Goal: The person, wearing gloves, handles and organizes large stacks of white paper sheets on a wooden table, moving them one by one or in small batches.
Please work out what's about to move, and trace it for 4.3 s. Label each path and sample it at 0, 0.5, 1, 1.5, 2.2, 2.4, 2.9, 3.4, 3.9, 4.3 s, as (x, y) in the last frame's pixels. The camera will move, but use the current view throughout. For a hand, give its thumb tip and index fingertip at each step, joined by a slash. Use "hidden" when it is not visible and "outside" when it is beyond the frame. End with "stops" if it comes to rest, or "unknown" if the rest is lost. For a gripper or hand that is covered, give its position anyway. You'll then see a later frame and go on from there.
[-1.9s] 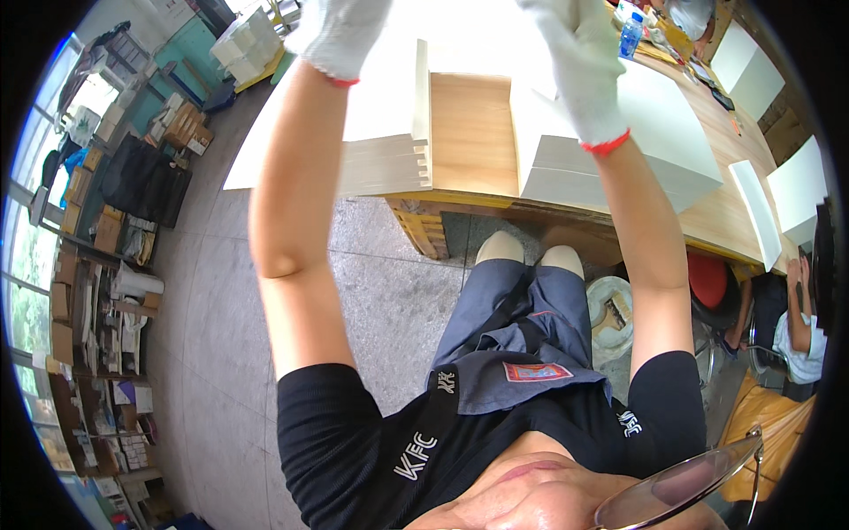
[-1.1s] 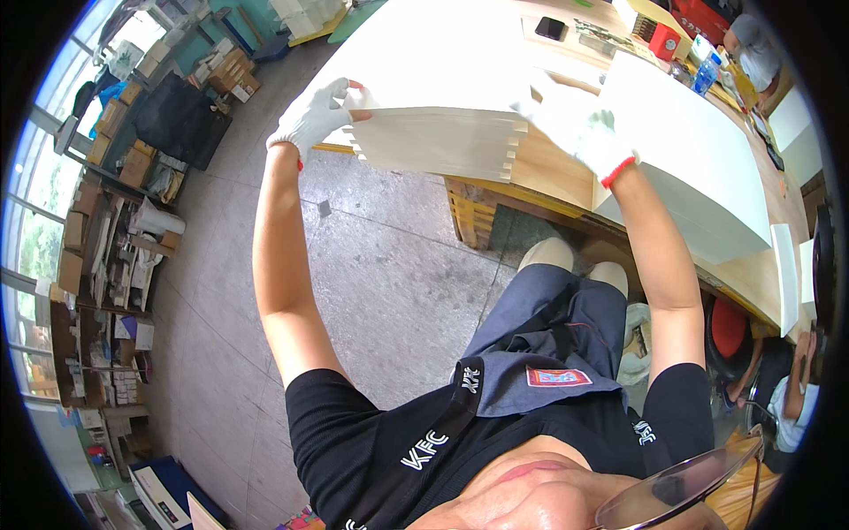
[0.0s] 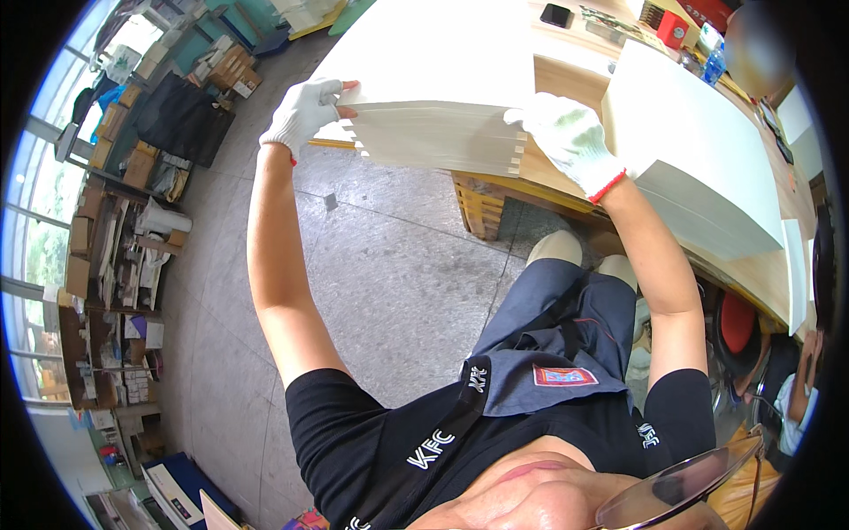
batch of white paper sheets: (435, 53) (434, 43) (411, 35) stops
left hand: (353, 115)/(348, 88) (341, 106)/(341, 93) (660, 114)/(689, 98) (745, 186)/(752, 182) (748, 202)/(757, 185) (750, 204)/(760, 185) (749, 198)/(757, 189) (751, 203)/(757, 191) (756, 201)/(761, 192) (743, 199)/(749, 185)
right hand: (529, 118)/(514, 115) (502, 122)/(492, 114) (761, 191)/(770, 187) (777, 198)/(778, 206) (783, 208)/(769, 207) stops

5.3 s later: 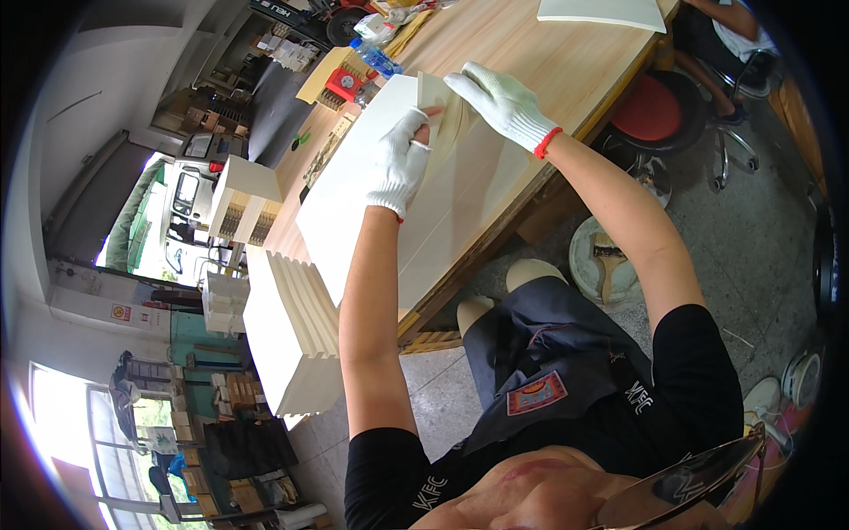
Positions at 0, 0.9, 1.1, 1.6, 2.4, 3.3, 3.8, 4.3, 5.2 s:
right hand: (452, 83)/(464, 83) (454, 82)/(466, 85) (453, 81)/(466, 86) (451, 83)/(465, 86) (451, 84)/(467, 89) (467, 79)/(483, 96) (445, 85)/(461, 90) stops

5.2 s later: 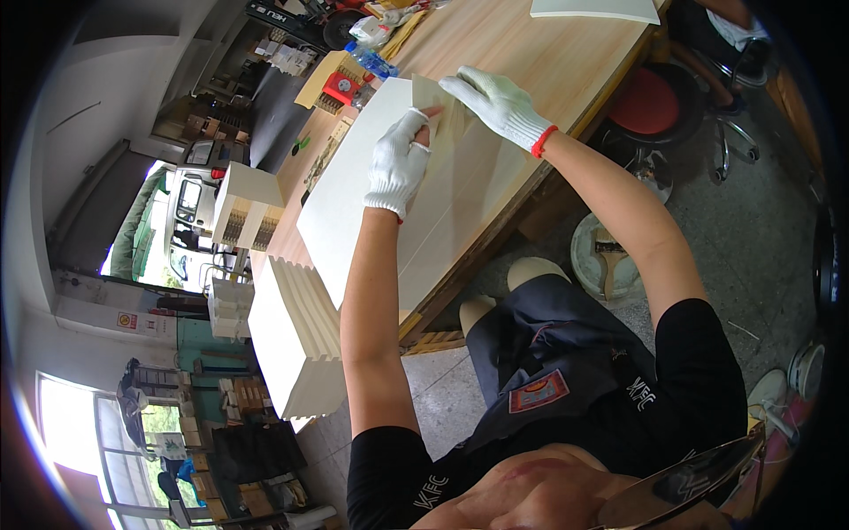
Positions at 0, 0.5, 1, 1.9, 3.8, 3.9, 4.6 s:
left hand: (431, 130)/(432, 115) (434, 132)/(433, 115) (441, 138)/(435, 118) (436, 133)/(435, 116) (447, 144)/(436, 123) (447, 144)/(436, 123) (431, 134)/(437, 118)
right hand: (447, 85)/(459, 85) (444, 87)/(457, 90) (449, 82)/(467, 89) (445, 85)/(463, 94) (448, 87)/(463, 93) (448, 86)/(464, 93) (446, 103)/(454, 89)

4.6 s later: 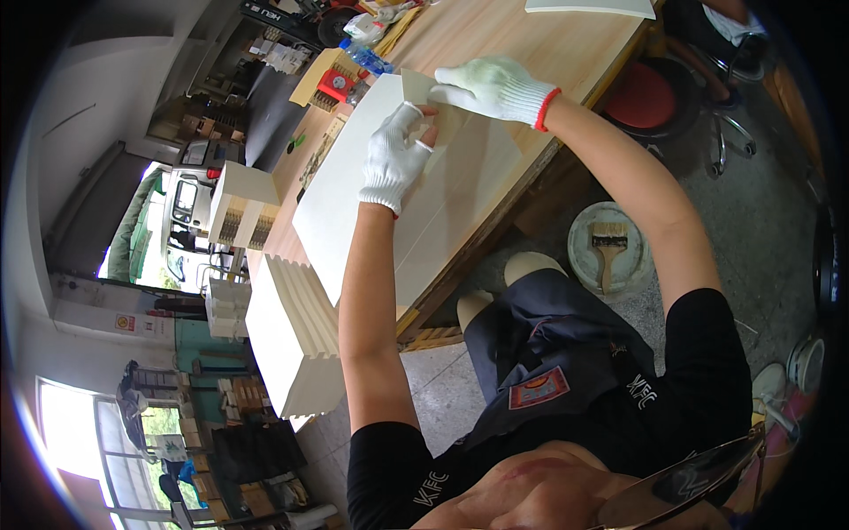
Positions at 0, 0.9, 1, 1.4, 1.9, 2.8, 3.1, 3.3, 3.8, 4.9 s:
batch of white paper sheets: (354, 174) (355, 173) (356, 172) (355, 172) (351, 177) (227, 276) (233, 285) (241, 284) (215, 319) (266, 354)
left hand: (427, 129)/(432, 112) (432, 132)/(431, 112) (436, 134)/(433, 114) (440, 135)/(434, 116) (428, 144)/(423, 98) (189, 286)/(184, 276) (203, 311)/(197, 298) (197, 317)/(195, 300) (148, 341)/(140, 318) (289, 404)/(273, 387)
right hand: (442, 98)/(450, 84) (452, 87)/(446, 79) (448, 85)/(449, 80) (450, 87)/(451, 81) (445, 141)/(443, 100) (370, 283)/(352, 220) (361, 305)/(334, 258) (369, 304)/(338, 255) (241, 289)/(199, 284) (311, 347)/(300, 323)

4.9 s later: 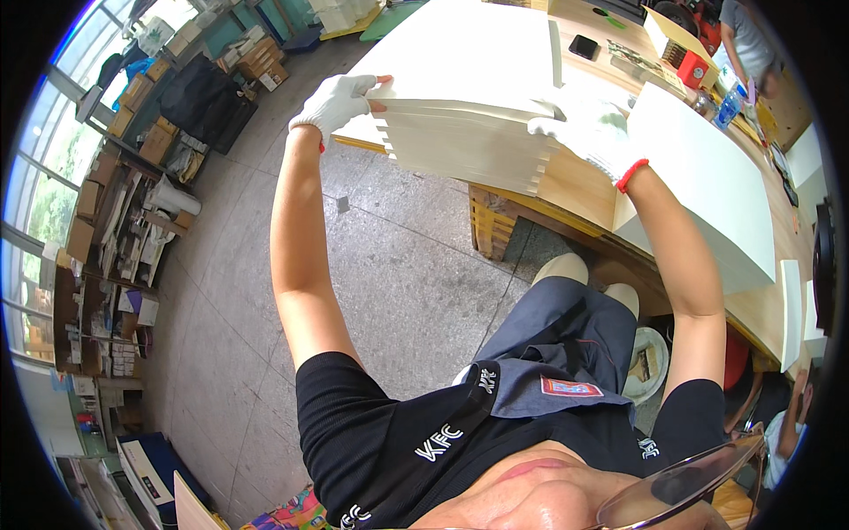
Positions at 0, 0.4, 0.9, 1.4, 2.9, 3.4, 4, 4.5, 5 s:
batch of white paper sheets: (462, 56) (463, 57) (464, 58) (468, 55) (574, 72) stops
batch of white paper sheets: (699, 172) (699, 172) (699, 172) (699, 172) (685, 145) (692, 147) stops
left hand: (381, 109)/(388, 78) (380, 108)/(387, 78) (377, 106)/(375, 81) (376, 108)/(375, 84) (740, 222)/(746, 220) (743, 241)/(753, 223) (741, 236)/(750, 226) (750, 237)/(756, 227) (750, 234)/(758, 224)
right hand: (530, 127)/(539, 99) (532, 127)/(537, 108) (530, 129)/(536, 119) (533, 129)/(536, 116) (776, 229)/(762, 239) (778, 251)/(769, 241) (778, 252)/(769, 247) (777, 251)/(768, 248) (777, 244)/(763, 247)

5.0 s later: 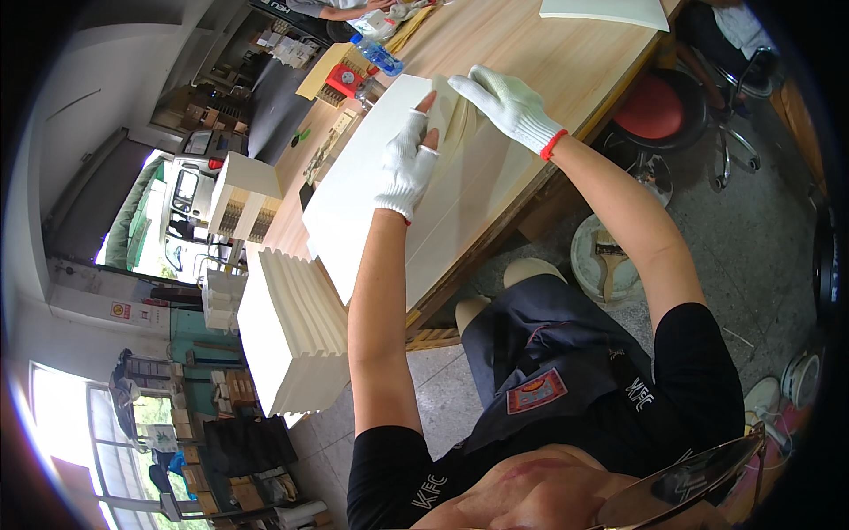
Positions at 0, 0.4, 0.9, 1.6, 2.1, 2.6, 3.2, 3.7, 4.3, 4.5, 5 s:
right hand: (459, 81)/(476, 93) (464, 80)/(477, 86) (462, 80)/(477, 87) (461, 81)/(477, 88) (458, 84)/(476, 93) (458, 84)/(474, 91) (457, 85)/(475, 91) (478, 105)/(492, 92) (468, 85)/(463, 80) (468, 84)/(464, 81) (467, 81)/(473, 83)

